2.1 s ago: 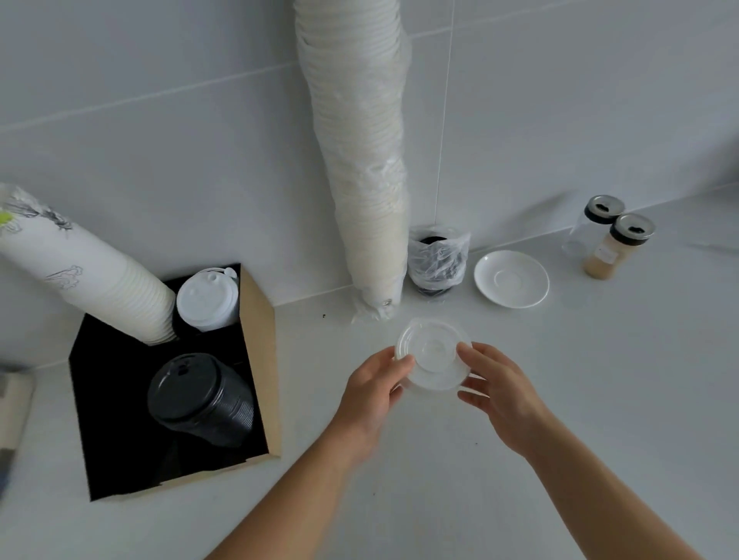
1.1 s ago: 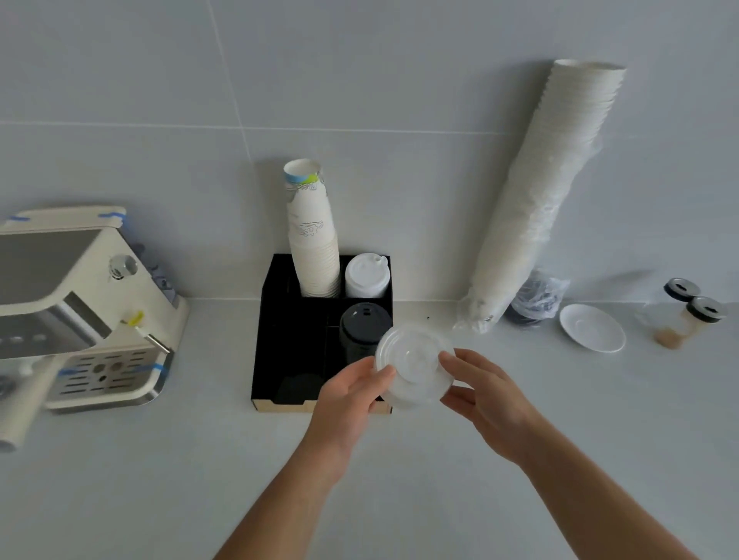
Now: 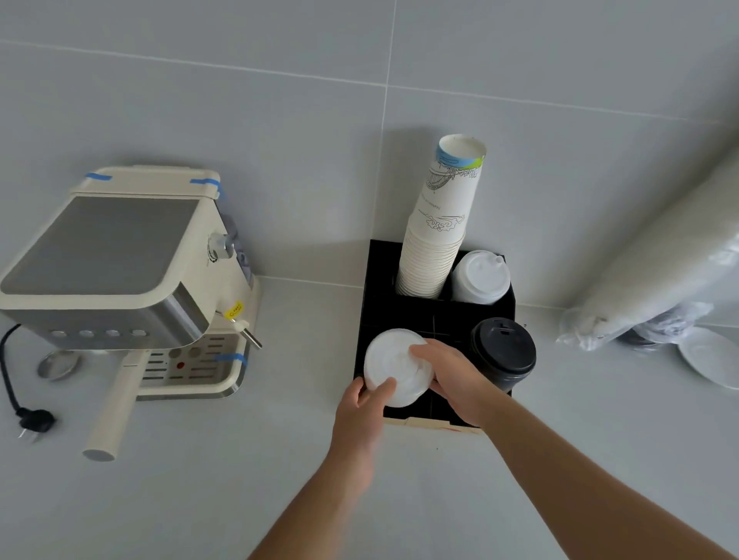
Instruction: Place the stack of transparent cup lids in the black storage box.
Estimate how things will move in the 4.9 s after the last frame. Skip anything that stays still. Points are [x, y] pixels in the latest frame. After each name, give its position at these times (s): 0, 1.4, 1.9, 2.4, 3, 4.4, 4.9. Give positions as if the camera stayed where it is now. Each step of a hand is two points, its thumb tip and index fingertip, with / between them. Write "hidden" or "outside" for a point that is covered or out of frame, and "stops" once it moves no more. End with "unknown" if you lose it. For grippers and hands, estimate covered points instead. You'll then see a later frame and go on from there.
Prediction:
left hand: [397, 382]/[378, 373] [384, 387]/[388, 382] [388, 380]/[373, 353] [387, 385]/[370, 350] [390, 389]/[379, 362] [387, 388]/[386, 352] [396, 399]/[386, 375]
right hand: [410, 350]/[400, 345] [411, 362]/[409, 333] [406, 364]/[407, 341] [407, 368]/[408, 344] [407, 372]/[409, 343] [418, 382]/[401, 378] [428, 396]/[409, 390]

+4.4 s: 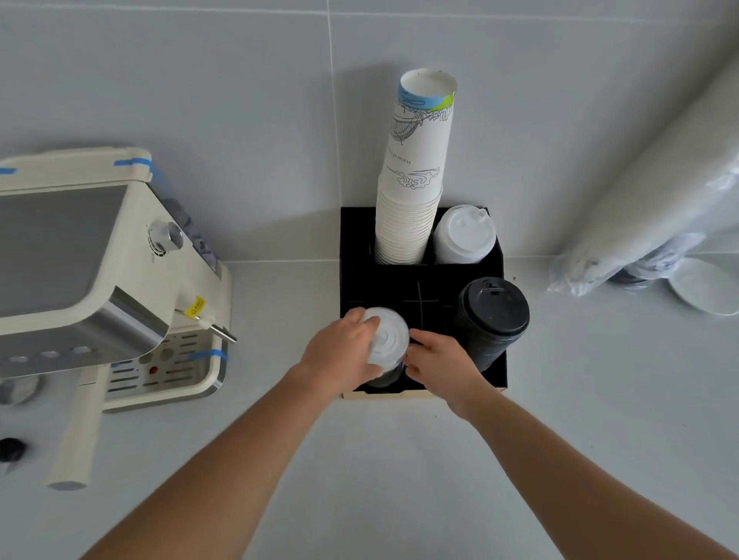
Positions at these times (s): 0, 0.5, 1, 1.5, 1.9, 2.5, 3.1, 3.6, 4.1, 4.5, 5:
stack of transparent cup lids: [382, 343] [389, 355] [386, 354] [389, 355] [398, 354] [398, 347] stops
stack of black cup lids: [491, 318] [491, 318] [491, 318] [491, 318] [491, 318] [488, 321] [479, 327] stops
left hand: [377, 365]/[372, 328] [387, 376]/[375, 352] [381, 378]/[376, 348] [383, 383]/[381, 329] [417, 364]/[405, 323] [483, 311]/[472, 313] [476, 314]/[475, 320] [478, 319]/[482, 328] [477, 295]/[433, 278] [460, 261]/[449, 238] [465, 255]/[459, 223]
right hand: [408, 356]/[390, 353] [420, 369]/[400, 364] [416, 370]/[409, 371] [444, 373]/[439, 377] [530, 376]/[519, 361] [522, 302]/[503, 298] [506, 319]/[494, 311] [506, 323]/[493, 315] [539, 284]/[532, 272] [497, 249]/[506, 222] [473, 246]/[481, 215]

